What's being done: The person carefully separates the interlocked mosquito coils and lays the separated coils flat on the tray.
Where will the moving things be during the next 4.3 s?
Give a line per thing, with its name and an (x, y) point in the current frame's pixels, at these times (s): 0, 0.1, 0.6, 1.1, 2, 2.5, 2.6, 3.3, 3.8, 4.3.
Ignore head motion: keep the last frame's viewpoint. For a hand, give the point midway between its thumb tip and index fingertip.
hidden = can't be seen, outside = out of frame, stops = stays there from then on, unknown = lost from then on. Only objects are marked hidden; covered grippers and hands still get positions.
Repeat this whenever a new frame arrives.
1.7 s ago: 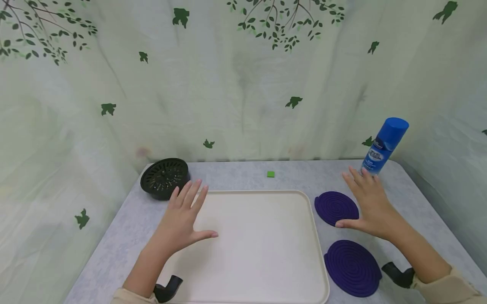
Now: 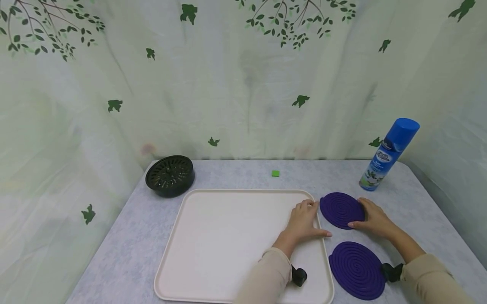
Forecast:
purple interlocked mosquito coil pair: (342, 210) (342, 210) (340, 212) (343, 209) (312, 200) (295, 205) (293, 205) (286, 208) (283, 208) (281, 209)
left hand: (318, 216) (317, 216) (317, 216) (318, 212) (281, 196) (265, 197) (263, 198) (256, 199) stops
right hand: (346, 212) (345, 212) (347, 206) (352, 205) (325, 196) (312, 200) (309, 202) (301, 206) (299, 206) (295, 207)

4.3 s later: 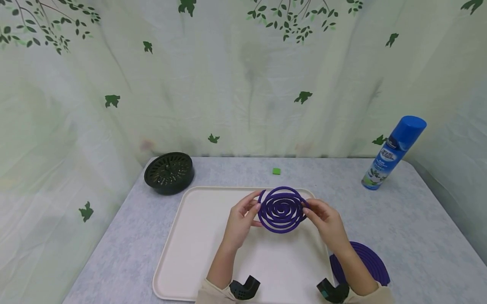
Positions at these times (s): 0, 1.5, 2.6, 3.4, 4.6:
right hand: (296, 207) (291, 208) (290, 210) (288, 213) (287, 215)

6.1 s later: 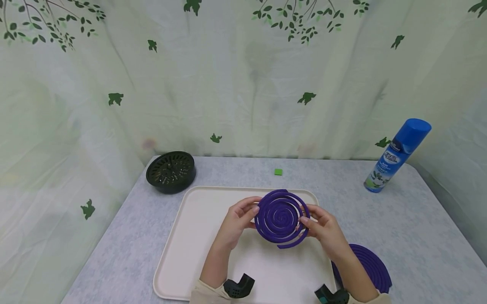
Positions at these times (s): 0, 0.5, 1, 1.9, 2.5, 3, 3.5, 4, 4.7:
left hand: (253, 205) (259, 206) (258, 205) (254, 201) (257, 207) (257, 208) (261, 214) stops

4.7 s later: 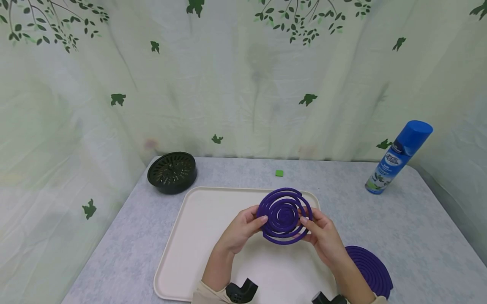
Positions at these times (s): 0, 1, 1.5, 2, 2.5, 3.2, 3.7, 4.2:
left hand: (263, 215) (270, 214) (271, 217) (270, 220) (269, 218) (258, 206) (258, 205) (254, 206)
right hand: (293, 215) (289, 218) (288, 219) (286, 220) (285, 222) (292, 213) (292, 215) (292, 217)

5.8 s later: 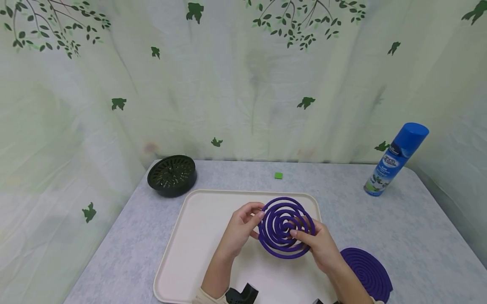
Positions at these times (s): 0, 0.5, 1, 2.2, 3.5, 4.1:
left hand: (258, 211) (256, 209) (257, 210) (260, 213) (260, 218) (261, 221)
right hand: (284, 226) (286, 223) (293, 214) (293, 216) (294, 223) (294, 223)

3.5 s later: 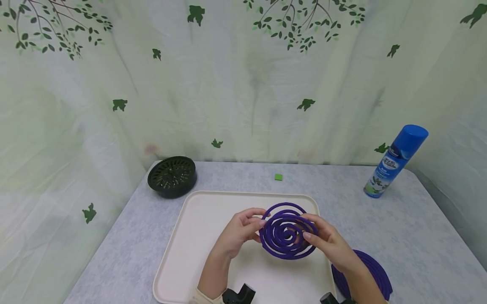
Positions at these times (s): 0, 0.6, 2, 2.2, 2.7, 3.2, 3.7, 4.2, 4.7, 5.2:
purple interlocked mosquito coil pair: (288, 231) (288, 237) (288, 243) (287, 242) (285, 242) (289, 230) (291, 218) (288, 221) (287, 231) (286, 243)
right hand: (294, 225) (293, 224) (291, 226) (290, 227) (289, 224) (295, 216) (299, 212) (297, 216) (292, 222) (284, 231)

